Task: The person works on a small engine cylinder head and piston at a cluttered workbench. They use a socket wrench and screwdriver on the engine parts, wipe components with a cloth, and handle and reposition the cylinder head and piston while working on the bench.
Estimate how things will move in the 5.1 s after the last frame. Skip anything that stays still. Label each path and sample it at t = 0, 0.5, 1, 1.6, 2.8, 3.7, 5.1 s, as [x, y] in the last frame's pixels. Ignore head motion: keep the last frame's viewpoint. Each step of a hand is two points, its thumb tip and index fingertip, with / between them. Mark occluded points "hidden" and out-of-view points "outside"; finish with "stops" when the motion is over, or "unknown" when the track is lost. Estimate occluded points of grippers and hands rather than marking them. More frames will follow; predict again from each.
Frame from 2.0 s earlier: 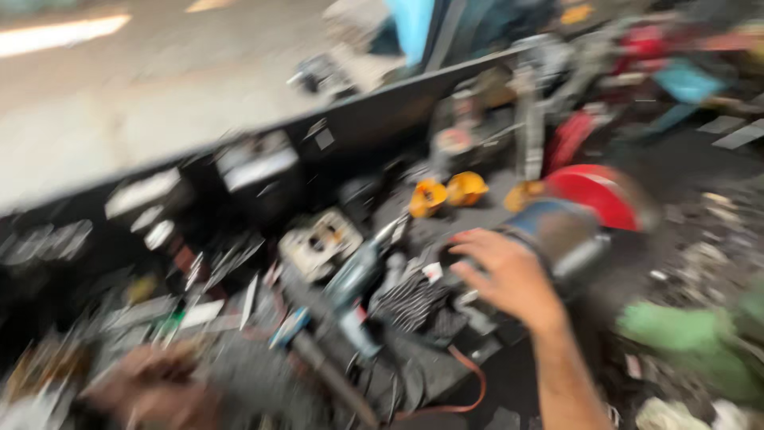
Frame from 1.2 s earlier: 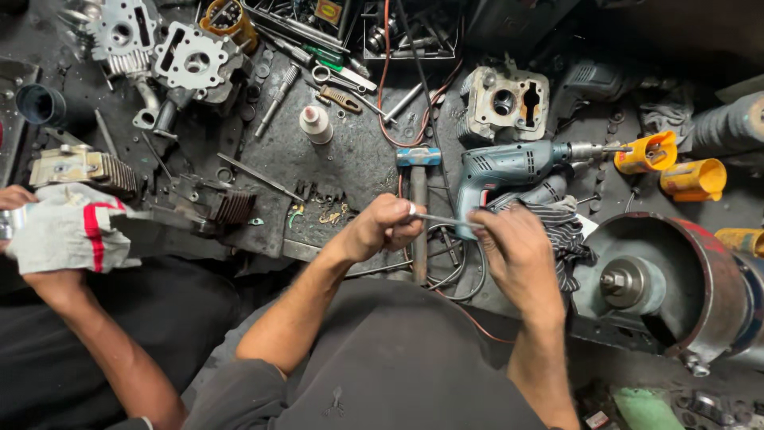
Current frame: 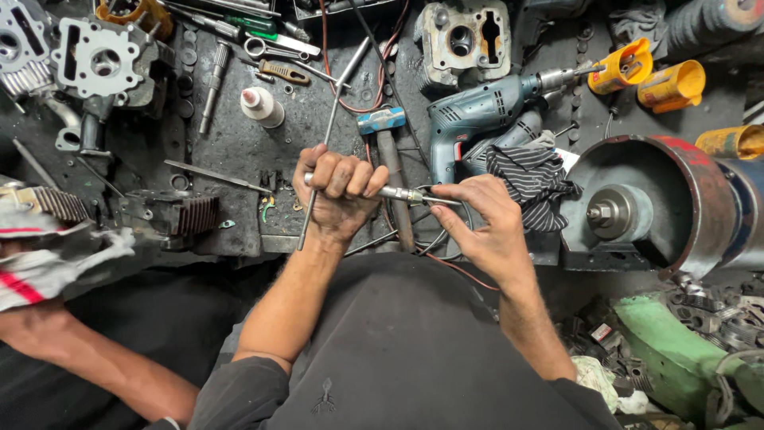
steel valve seat cutter shaft: [386, 191] [385, 194] [378, 189] [378, 194] [371, 180] [376, 184] [387, 217]
thin steel crossbar rod: [320, 167] [320, 180] [305, 174] [305, 174] [311, 167] [311, 171] [267, 192]
left hand: [318, 146]/[317, 187] [320, 154]/[320, 193] [305, 150]/[306, 190] [301, 160]/[304, 197] [303, 137]/[324, 94] [297, 139]/[336, 102] [272, 193]/[268, 185]
right hand: [434, 211]/[439, 189] [426, 208]/[430, 195] [431, 205]/[435, 192] [441, 211]/[446, 201] [442, 192]/[447, 185] [447, 190]/[448, 183] [383, 236]/[382, 219]

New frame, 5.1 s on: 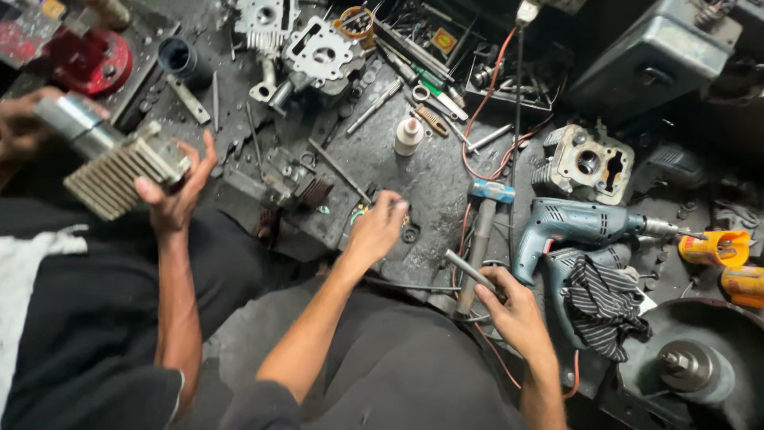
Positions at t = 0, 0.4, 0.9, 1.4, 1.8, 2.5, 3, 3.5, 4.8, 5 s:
steel valve seat cutter shaft: [474, 274] [450, 211] [439, 55] [417, 12] stops
thin steel crossbar rod: [395, 204] [354, 206] [353, 194] [355, 187] [353, 191] [346, 204] [344, 209] [350, 210] [360, 220] [364, 220]
silver cylinder head with dark intake pipe: [323, 55] [323, 55] [323, 55] [323, 55] [323, 55] [323, 55] [317, 51] [327, 82] [324, 55] [324, 55]
left hand: [401, 207]/[396, 199] [361, 210]/[359, 202] [356, 198]/[354, 190] [354, 192]/[352, 182] [350, 195]/[348, 188] [343, 211]/[340, 201] [341, 215]/[339, 207] [347, 215]/[345, 206] [363, 218]/[361, 213] [363, 221]/[364, 215]
right hand: [477, 286]/[481, 272] [453, 226]/[455, 204] [438, 57]/[438, 37] [425, 25]/[426, 10] [443, 60]/[445, 49] [306, 83]/[305, 0] [306, 90]/[304, 9] [317, 120]/[324, 51] [316, 92]/[324, 41] [416, 115]/[421, 101]

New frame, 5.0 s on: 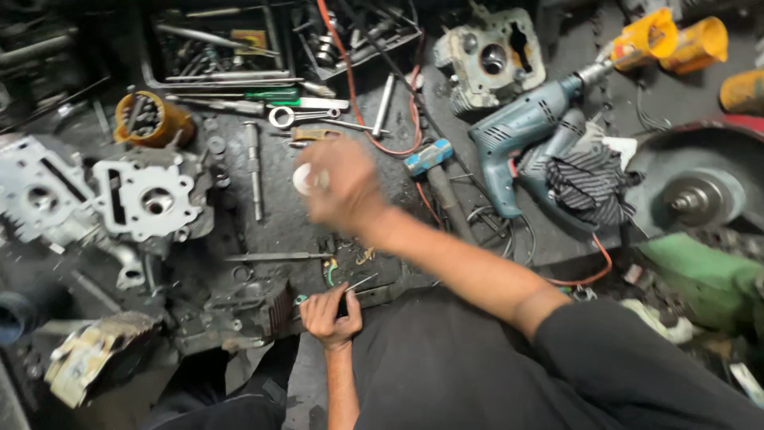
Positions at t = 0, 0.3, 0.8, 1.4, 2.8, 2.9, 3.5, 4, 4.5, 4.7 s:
thin steel crossbar rod: [349, 289] [356, 290] hidden hidden [391, 412] [423, 369] outside outside outside outside
steel valve seat cutter shaft: [383, 105] [388, 94] [451, 101] [525, 241] [404, 333] [382, 340] [498, 416] outside outside outside
left hand: [348, 290]/[345, 286] [359, 288]/[356, 283] [252, 112]/[258, 100] [624, 285]/[579, 212] [408, 402]/[403, 329] [403, 392]/[396, 344] outside outside outside outside
right hand: [314, 175]/[307, 162] [370, 146]/[367, 119] [495, 150]/[487, 150] [604, 249]/[601, 238] [458, 323]/[436, 302] [459, 327]/[436, 303] [501, 403]/[480, 388] outside outside outside

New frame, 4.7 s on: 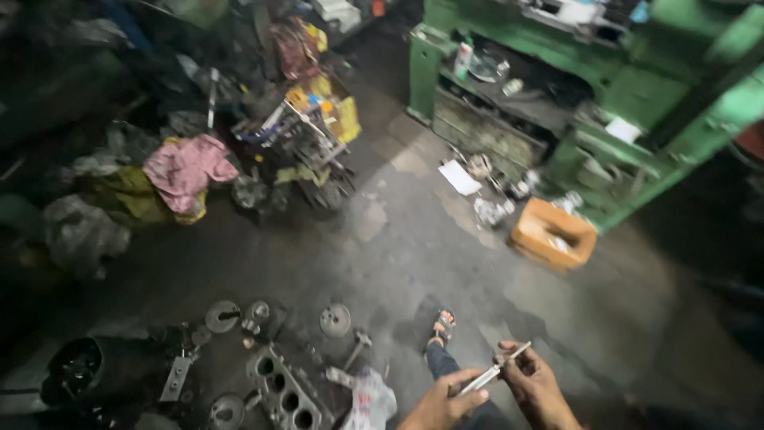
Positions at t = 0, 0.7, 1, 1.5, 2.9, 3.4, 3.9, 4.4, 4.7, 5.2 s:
thin steel crossbar rod: [465, 372] [380, 172] [390, 92] [400, 2] outside outside outside outside outside outside
steel valve seat cutter shaft: [486, 377] [404, 154] [387, 109] outside outside outside outside outside outside outside
left hand: [481, 395]/[490, 381] [400, 166]/[400, 168] [386, 112]/[390, 115] [385, 7]/[386, 3] outside outside outside outside stops
right hand: [507, 361]/[502, 346] [444, 155]/[437, 156] [402, 120]/[400, 123] [394, 2]/[389, 9] outside outside outside outside outside outside

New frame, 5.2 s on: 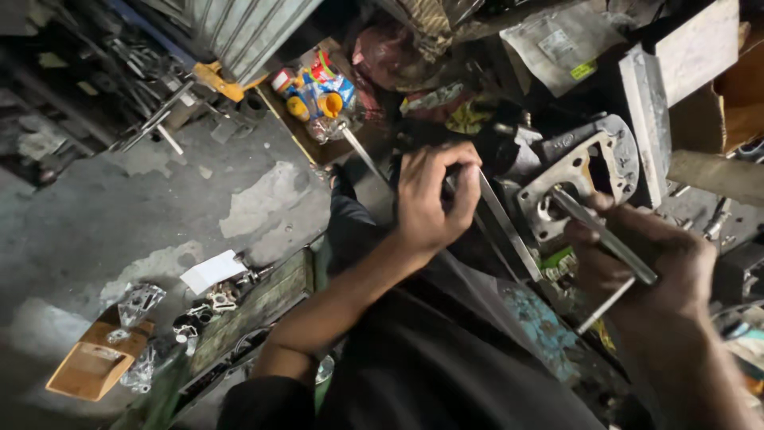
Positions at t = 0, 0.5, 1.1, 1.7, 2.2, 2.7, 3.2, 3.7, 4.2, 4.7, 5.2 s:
thin steel crossbar rod: [621, 293] [589, 298] [550, 305] [625, 262] [491, 295] [539, 284] [596, 270] [516, 308] [585, 265] [477, 284] [530, 270]
steel valve seat cutter shaft: [599, 233] [610, 241] [557, 216] [585, 255] [528, 208] [549, 244] [550, 247] [517, 223] [537, 242] [506, 213] [526, 255]
left hand: [475, 167]/[469, 156] [578, 305]/[538, 305] [561, 318]/[568, 259] [703, 234]/[615, 191] [493, 333]/[472, 259] [651, 241]/[664, 208] [539, 304]/[487, 289] [495, 314]/[494, 235] [698, 260]/[670, 222] [444, 313]/[435, 252] [634, 251]/[650, 188]
right hand: [617, 235]/[581, 219] [672, 288]/[666, 229] [566, 287]/[558, 213] [690, 266]/[699, 219] [534, 268]/[551, 218] [560, 266]/[546, 242] [637, 293]/[638, 246] [532, 306]/[534, 199] [591, 275]/[557, 229] [530, 277]/[525, 239] [520, 268]/[509, 246]

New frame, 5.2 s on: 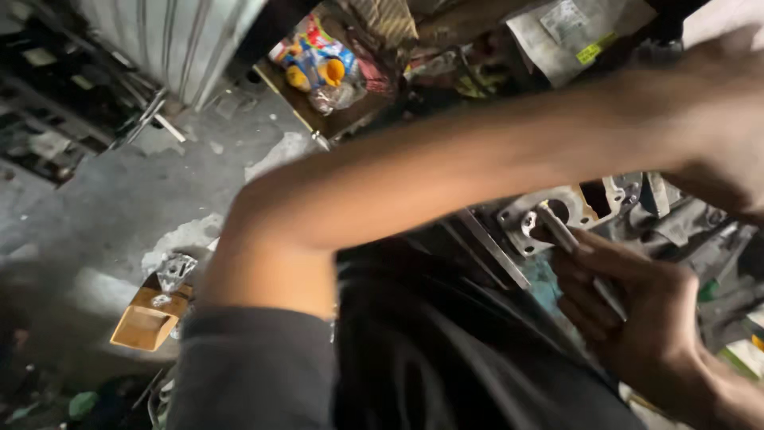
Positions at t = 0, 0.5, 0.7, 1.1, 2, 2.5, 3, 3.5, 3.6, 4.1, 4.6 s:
thin steel crossbar rod: [584, 278] [643, 264] [540, 301] [534, 322] [537, 290] [577, 279] [617, 268] [498, 302] [518, 316] [616, 253] hidden
steel valve seat cutter shaft: [575, 251] [573, 247] [559, 223] [554, 222] [544, 221] [567, 247] [590, 273] [528, 210] [537, 219] [567, 231] [660, 361]
left hand: [699, 252]/[726, 182] [581, 305]/[530, 288] [484, 313]/[467, 271] [593, 346]/[650, 203] [503, 314]/[470, 277] [664, 280]/[712, 150] [679, 273]/[573, 225] [510, 328]/[496, 236] [531, 338]/[525, 210] [716, 242]/[745, 221] [418, 203]/[423, 202]
right hand: [569, 266]/[556, 239] [679, 311]/[708, 265] [571, 288]/[584, 231] [545, 313]/[536, 283] [559, 277]/[570, 226] [544, 275]/[542, 282] [706, 280]/[723, 231] [535, 284]/[548, 256] [533, 302]/[549, 256] [615, 299]/[580, 266] [669, 325]/[684, 299]

